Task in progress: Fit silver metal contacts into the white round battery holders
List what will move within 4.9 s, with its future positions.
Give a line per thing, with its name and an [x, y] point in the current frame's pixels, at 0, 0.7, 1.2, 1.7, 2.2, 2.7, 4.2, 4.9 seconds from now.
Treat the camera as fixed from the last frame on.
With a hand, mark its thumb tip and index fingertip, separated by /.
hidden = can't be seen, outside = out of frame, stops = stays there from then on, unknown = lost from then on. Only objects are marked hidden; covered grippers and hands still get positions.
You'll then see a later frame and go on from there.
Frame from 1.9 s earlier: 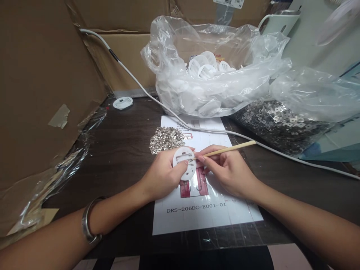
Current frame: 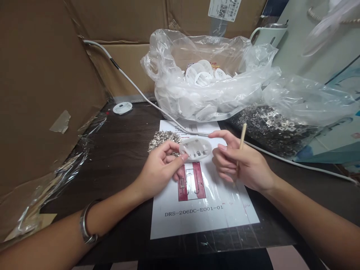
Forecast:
white round battery holder: [195, 149] [192, 157] [192, 166] [191, 162] [192, 164] [189, 167] [184, 157] [182, 150]
wooden stick: [241, 147] [232, 158] [227, 161] [228, 169] [234, 172] [239, 174] [216, 152] [222, 154]
left hand: [189, 156]/[183, 156] [197, 168]/[189, 141] [192, 167]/[197, 157] [199, 174]/[194, 148] [201, 172]/[204, 152] [198, 177]/[203, 163] [194, 166]/[192, 152] [194, 164]/[181, 137]
right hand: [218, 145]/[212, 139] [206, 161]/[196, 150] [203, 162]/[196, 153] [209, 163]/[201, 158] [208, 165]/[201, 163] [201, 175]/[199, 167] [197, 161]/[201, 165] [207, 178]/[209, 176]

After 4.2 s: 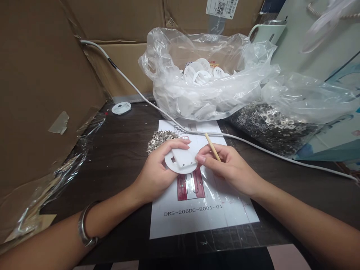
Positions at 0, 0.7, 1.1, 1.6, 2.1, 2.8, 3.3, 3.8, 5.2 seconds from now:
white round battery holder: [182, 157] [181, 150] [178, 150] [180, 152] [182, 158] [185, 161] [185, 163] [185, 163] [187, 167]
wooden stick: [214, 151] [220, 154] [219, 178] [244, 130] [211, 168] [207, 172] [204, 174] [203, 174] hidden
left hand: [192, 165]/[190, 151] [192, 164]/[179, 137] [190, 160]/[181, 135] [192, 167]/[185, 138] [192, 174]/[190, 141] [196, 179]/[194, 145] [195, 180]/[193, 147] [195, 181]/[195, 147] [199, 180]/[201, 156]
right hand: [195, 161]/[200, 165] [205, 177]/[207, 175] [216, 190]/[224, 198] [237, 132]/[237, 139] [205, 172]/[204, 174] [202, 177]/[203, 174] [201, 178]/[204, 175] [201, 177]/[205, 178] [198, 180]/[205, 192]

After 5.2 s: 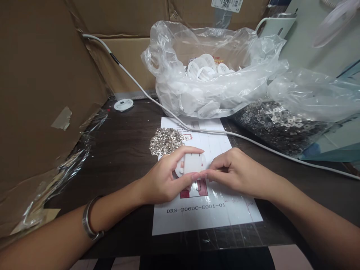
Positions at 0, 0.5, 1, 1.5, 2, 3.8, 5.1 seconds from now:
white round battery holder: [191, 164] [192, 165] [192, 163] [194, 158] [197, 157] [121, 99] [121, 99]
wooden stick: hidden [211, 159] [209, 166] [220, 153] [217, 143] [209, 66] hidden
left hand: [202, 178]/[204, 154] [202, 183]/[204, 153] [202, 183]/[201, 150] [185, 149]/[191, 183] [188, 147]/[193, 143] [167, 117]/[167, 125] [172, 123]/[176, 127]
right hand: [201, 177]/[208, 190] [205, 156]/[214, 177] [202, 164]/[211, 175] [203, 163]/[200, 164] [205, 148]/[217, 172] [207, 75]/[219, 70] unknown

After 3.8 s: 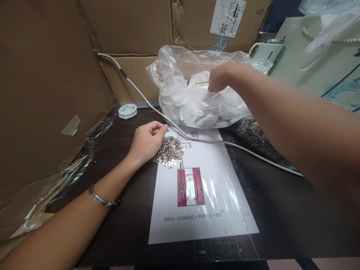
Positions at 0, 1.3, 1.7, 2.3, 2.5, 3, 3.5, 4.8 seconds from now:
wooden stick: [208, 82] hidden hidden [212, 160] [193, 135] [196, 139] [235, 136] [230, 144]
white round battery holder: hidden [168, 127] [168, 129] [164, 124] [165, 125] [172, 128] [195, 153] [190, 158]
small silver metal contact: hidden hidden hidden hidden hidden hidden [207, 142] [201, 149]
left hand: [168, 127]/[168, 134] [172, 133]/[176, 137] [172, 132]/[176, 138] [172, 130]/[170, 123] [172, 137]/[163, 114] [175, 136]/[171, 117] [198, 158]/[193, 139] [185, 140]/[200, 152]

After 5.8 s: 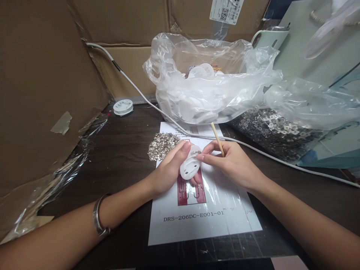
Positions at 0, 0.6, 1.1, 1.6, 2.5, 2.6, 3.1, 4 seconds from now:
wooden stick: [219, 142] [221, 140] [223, 141] [225, 141] [217, 155] [216, 155] [242, 136] [235, 142]
left hand: [188, 141]/[197, 159] [184, 138]/[202, 155] [193, 144]/[204, 149] [201, 155]/[199, 150] [199, 154]/[202, 163] [199, 154]/[202, 163] [196, 153]/[200, 164] [198, 152]/[198, 164]
right hand: [196, 158]/[204, 160] [199, 156]/[203, 158] [200, 152]/[206, 156] [214, 144]/[213, 155] [210, 156]/[210, 164] [210, 157]/[210, 165] [223, 138]/[234, 164] [206, 150]/[208, 154]

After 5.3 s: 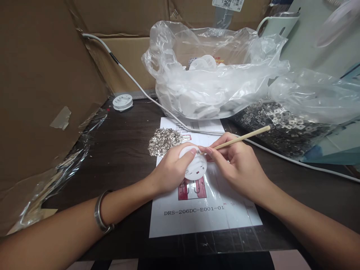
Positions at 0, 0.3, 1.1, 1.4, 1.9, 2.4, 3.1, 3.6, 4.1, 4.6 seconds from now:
wooden stick: [236, 140] [237, 139] [236, 141] [238, 143] [256, 130] [339, 69] [308, 84] [335, 61] [294, 103] [245, 152]
white round battery holder: [193, 163] [193, 162] [193, 163] [194, 164] [196, 171] [194, 167] [193, 162] [194, 162] [193, 161] [192, 159]
left hand: [198, 149]/[206, 152] [198, 149]/[206, 153] [198, 149]/[207, 153] [198, 149]/[206, 158] [206, 160]/[208, 169] [204, 159]/[205, 163] [195, 148]/[203, 155] [194, 149]/[202, 155] [195, 149]/[201, 154] [195, 147]/[202, 151]
right hand: [206, 148]/[208, 158] [206, 147]/[207, 155] [204, 150]/[204, 158] [205, 149]/[204, 156] [235, 124]/[224, 144] [311, 96]/[310, 90] [308, 102]/[299, 99] [295, 90]/[311, 86] unknown

